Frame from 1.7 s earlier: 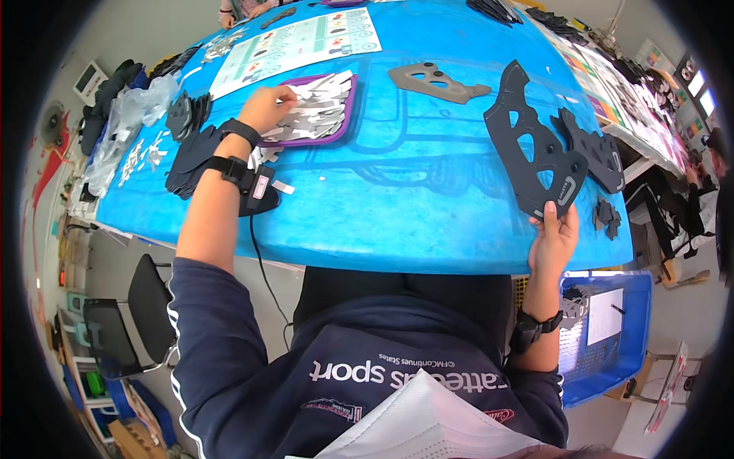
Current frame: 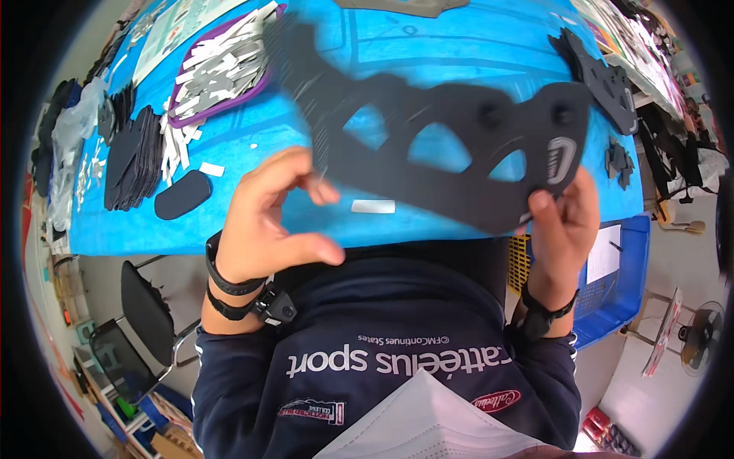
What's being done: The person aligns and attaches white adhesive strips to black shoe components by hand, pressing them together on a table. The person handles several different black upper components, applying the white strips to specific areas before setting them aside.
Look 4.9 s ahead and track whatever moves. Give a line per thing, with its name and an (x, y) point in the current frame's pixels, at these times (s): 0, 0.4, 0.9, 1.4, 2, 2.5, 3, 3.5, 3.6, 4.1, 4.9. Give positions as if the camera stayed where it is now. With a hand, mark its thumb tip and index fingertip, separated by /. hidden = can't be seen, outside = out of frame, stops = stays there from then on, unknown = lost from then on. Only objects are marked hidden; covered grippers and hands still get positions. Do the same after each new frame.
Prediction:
black shoe upper panel with cutouts: (442, 143) (425, 187) (423, 182) (424, 184) (421, 184) (380, 181) (486, 70) (470, 78) (472, 79) (430, 129) (349, 209)
short white adhesive strip: (373, 207) hidden hidden hidden hidden (324, 185) (373, 110) (420, 50) (421, 49) (367, 124) hidden
long white adhesive strip: hidden hidden hidden hidden hidden hidden hidden (223, 24) (232, 31) (372, 206) (372, 206)
left hand: (344, 260)/(338, 162) (359, 245)/(343, 237) (350, 229)/(332, 228) (350, 231)/(333, 227) (348, 228)/(333, 226) (337, 209)/(313, 159) (220, 58)/(236, 46) (211, 47)/(209, 46) (220, 56)/(226, 54) (358, 238)/(341, 155) (295, 233)/(288, 220)
right hand: (532, 190)/(546, 138) (506, 160)/(504, 147) (484, 188)/(498, 163) (487, 193)/(499, 170) (481, 195)/(493, 172) (480, 212)/(487, 197) (540, 145)/(556, 118) (538, 144)/(552, 119) (539, 146)/(553, 120) (526, 171)/(537, 130) (443, 214)/(461, 208)

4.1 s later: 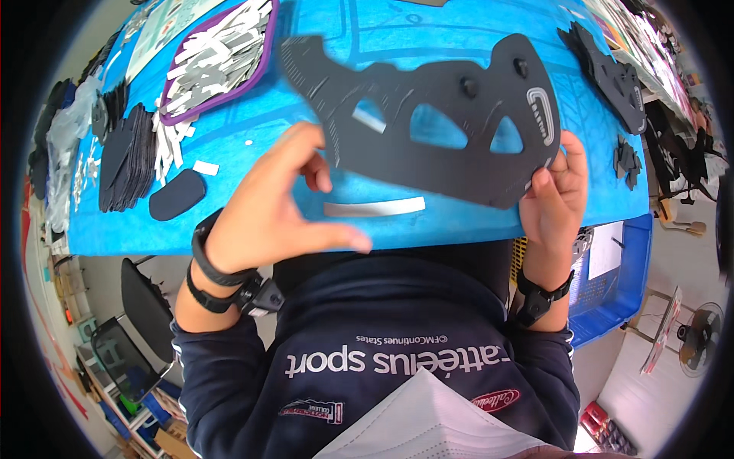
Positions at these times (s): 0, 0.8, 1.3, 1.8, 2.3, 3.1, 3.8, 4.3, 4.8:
black shoe upper panel with cutouts: (436, 124) (350, 208) (353, 204) (353, 207) (356, 204) (395, 308) (410, 308) (352, 262) (338, 283)
short white adhesive strip: (369, 119) hidden hidden hidden (297, 208) hidden hidden hidden hidden
long white adhesive strip: (375, 208) (375, 208) (375, 208) (348, 199) (349, 198) (384, 283) (414, 351) (358, 284) (340, 324)
left hand: (360, 242)/(341, 153) (294, 234)/(286, 221) (298, 228)/(293, 212) (304, 229)/(292, 217) (314, 233)/(298, 198) (345, 312)/(344, 261) (367, 319)/(375, 282) (309, 289)/(285, 260) (308, 300)/(360, 257)
right hand: (537, 172)/(549, 128) (449, 214)/(467, 208) (453, 210)/(468, 209) (451, 214)/(467, 207) (453, 228)/(468, 202) (409, 290)/(376, 275) (403, 324)/(397, 317) (478, 225)/(425, 205) (433, 302)/(431, 277)

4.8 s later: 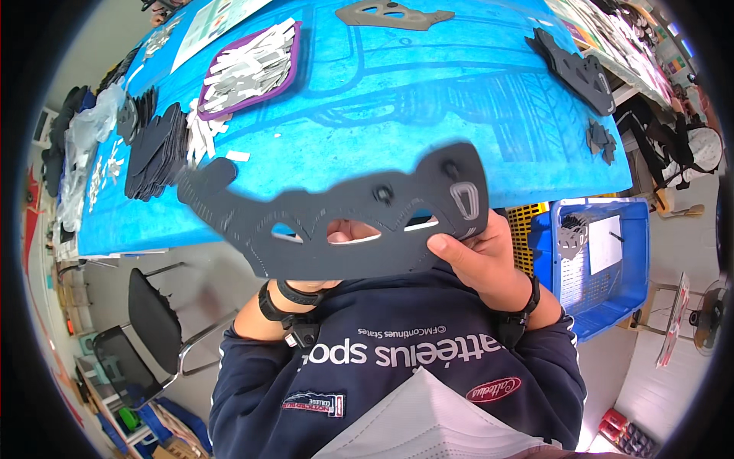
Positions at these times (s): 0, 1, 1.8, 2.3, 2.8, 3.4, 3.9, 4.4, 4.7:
black shoe upper panel with cutouts: (353, 224) (370, 245) (380, 232) (378, 234) (383, 226) (383, 210) (381, 192) (388, 195) (387, 183)
long white adhesive strip: (356, 240) (375, 259) (393, 240) (389, 246) (385, 240) (383, 221) (381, 204) (389, 206) (388, 196)
left hand: (329, 233)/(370, 208) (321, 279)/(346, 264) (363, 251)/(367, 234) (370, 250)/(381, 244) (335, 249)/(364, 212) (376, 245)/(365, 212) (370, 223)/(353, 194) (372, 220)/(360, 201) (363, 204)/(365, 194)
right hand: (432, 241)/(428, 218) (441, 255)/(436, 222) (449, 251)/(455, 226) (453, 248)/(456, 221) (451, 243)/(456, 214) (448, 234)/(452, 211) (444, 209)/(452, 161) (430, 205)/(428, 187) (469, 191)/(461, 166)

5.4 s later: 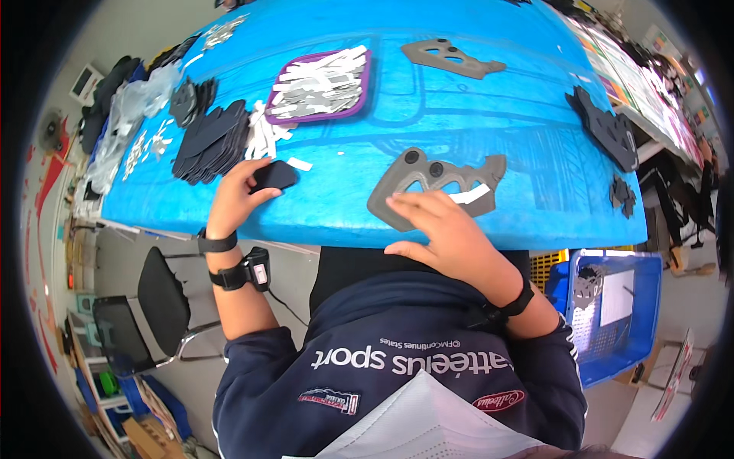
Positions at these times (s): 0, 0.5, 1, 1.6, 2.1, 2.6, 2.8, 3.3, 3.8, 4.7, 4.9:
black shoe upper panel with cutouts: (434, 189) (430, 193) (430, 193) (430, 193) (430, 193) (430, 193) (430, 193) (430, 193) (430, 193) (430, 193) (431, 209)
oval pad, black with white back: (271, 176) (362, 196) (440, 199) (432, 195) (430, 203) (431, 208) (432, 202) (432, 202) (432, 198) (437, 196) (431, 214)
left hand: (273, 195)/(267, 160) (332, 251)/(289, 185) (400, 236)/(415, 195) (397, 222)/(401, 183) (396, 235)/(396, 198) (389, 235)/(396, 201) (389, 227)/(397, 191) (386, 227)/(396, 192) (384, 226)/(395, 192) (386, 229)/(402, 190) (388, 240)/(409, 213)
right hand: (392, 254)/(397, 198) (445, 235)/(464, 171) (479, 237)/(486, 204) (477, 229)/(478, 204) (478, 232)/(478, 205) (479, 237)/(478, 210) (478, 235)/(477, 208) (474, 236)/(474, 208) (474, 228)/(473, 205) (468, 237)/(475, 192) (451, 253)/(450, 207)

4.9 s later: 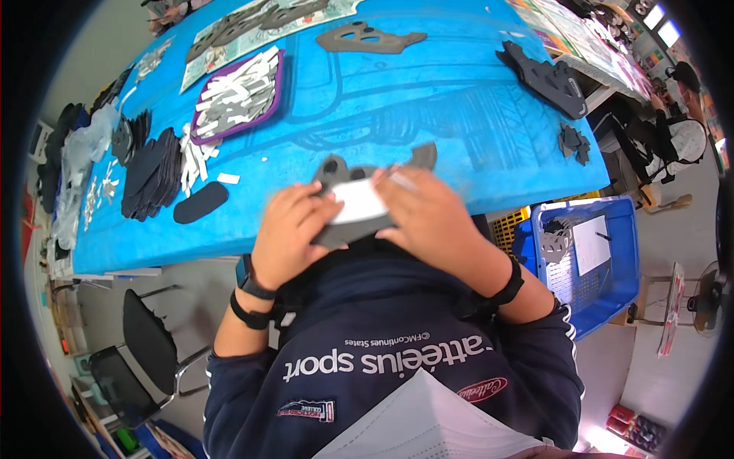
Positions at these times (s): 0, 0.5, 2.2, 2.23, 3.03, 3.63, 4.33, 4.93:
black shoe upper panel with cutouts: (361, 195) (464, 118) (559, 90) stops
black shoe upper panel with grey back: (367, 39) (367, 39) (372, 63) (374, 67) (384, 97) (390, 124) (383, 121) (392, 122)
oval pad, black with white back: (358, 201) (459, 125) hidden hidden hidden hidden hidden hidden
left hand: (325, 235)/(337, 204) (378, 182)/(335, 119) (374, 62)/(362, 59) (376, 66)/(363, 63) (406, 123)/(373, 112) (372, 83)/(361, 112) (280, 47)/(330, 107) (392, 125)/(378, 95)
right hand: (391, 236)/(376, 190) (480, 144)/(493, 111) (543, 139)/(569, 128) (538, 143)/(562, 131) (515, 148)/(524, 138) (512, 146)/(520, 137) (510, 146)/(518, 136) (507, 145)/(514, 135)

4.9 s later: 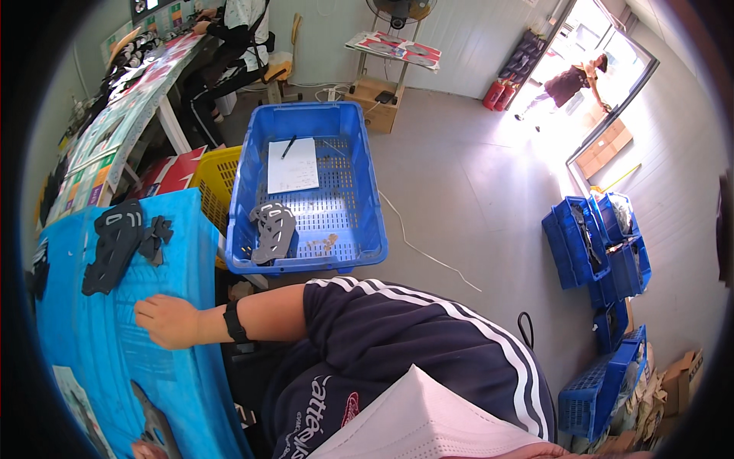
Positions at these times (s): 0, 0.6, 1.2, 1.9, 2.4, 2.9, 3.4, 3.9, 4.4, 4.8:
black shoe upper panel with grey back: (155, 425) (154, 418) (167, 415) (161, 452) (160, 444) (160, 428) (157, 424) (149, 441) (147, 457) (146, 457)
left hand: (154, 450)/(139, 436) (178, 428)/(149, 411) (173, 419)/(160, 418) unknown
right hand: (156, 330)/(147, 323) (157, 331)/(146, 323) (157, 331)/(147, 324) (163, 407)/(136, 385) (177, 422)/(162, 415) (172, 400)/(164, 389) (171, 397)/(166, 386) (139, 352)/(125, 340) (392, 77)/(380, 71) (526, 94)/(494, 80)

